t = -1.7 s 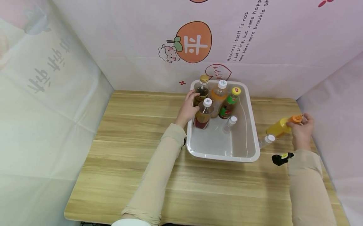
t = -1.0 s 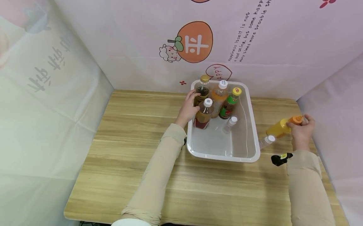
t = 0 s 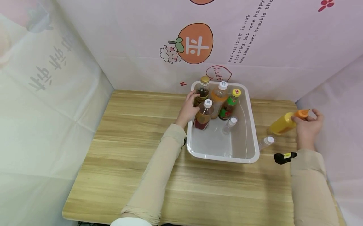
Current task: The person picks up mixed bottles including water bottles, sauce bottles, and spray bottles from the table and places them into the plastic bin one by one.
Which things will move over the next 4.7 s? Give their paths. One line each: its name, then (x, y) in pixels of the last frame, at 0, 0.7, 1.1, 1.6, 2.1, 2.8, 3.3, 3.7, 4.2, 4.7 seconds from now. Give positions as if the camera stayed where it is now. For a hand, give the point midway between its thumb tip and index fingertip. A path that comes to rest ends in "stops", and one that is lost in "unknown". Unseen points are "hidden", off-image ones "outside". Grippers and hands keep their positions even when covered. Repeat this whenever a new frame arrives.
yellow squeeze bottle with orange cap: (284, 123) (292, 105) (279, 101) (260, 102) (244, 103) (228, 108) (223, 110) (222, 113) (220, 115) (218, 118)
right hand: (306, 113) (316, 90) (301, 85) (279, 85) (261, 87) (240, 93) (234, 96) (231, 100) (228, 105) (226, 108)

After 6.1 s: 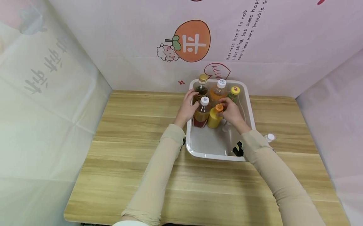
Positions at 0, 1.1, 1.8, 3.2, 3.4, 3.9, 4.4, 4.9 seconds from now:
right hand: (222, 108) (222, 103) (238, 98) (269, 115) (269, 119) (271, 128) (268, 132) (270, 133)

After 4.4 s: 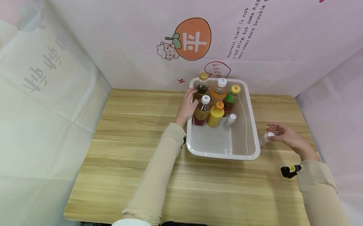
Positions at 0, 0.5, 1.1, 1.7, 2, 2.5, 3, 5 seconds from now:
small clear spray bottle with white cap: (265, 139) (266, 138) (266, 137) (269, 134) (272, 129) (282, 117) (285, 108) (234, 115)
right hand: (269, 131) (270, 132) (271, 128) (275, 124) (283, 117) (299, 106) (304, 95) (243, 101)

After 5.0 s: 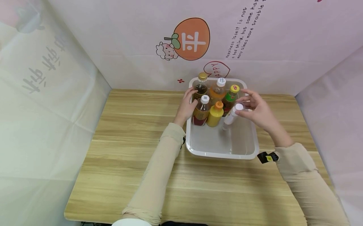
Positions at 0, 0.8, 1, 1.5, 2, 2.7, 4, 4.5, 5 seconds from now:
small clear spray bottle with white cap: (233, 114) (229, 124) (229, 125) (228, 126) (227, 127) (228, 128) (226, 128) (225, 126) (226, 130)
small clear spray bottle with white cap: (226, 126) hidden hidden hidden hidden (230, 118) (226, 114) stops
right hand: (242, 101) (234, 112) stops

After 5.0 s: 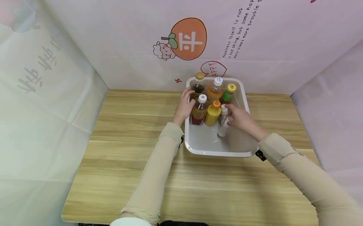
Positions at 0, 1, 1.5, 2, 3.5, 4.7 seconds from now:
small clear spray bottle with white cap: (223, 129) (224, 124) (223, 125) (226, 125) (222, 122) (223, 120)
right hand: (231, 114) (231, 107) (232, 108) (232, 108) (231, 108) (232, 96)

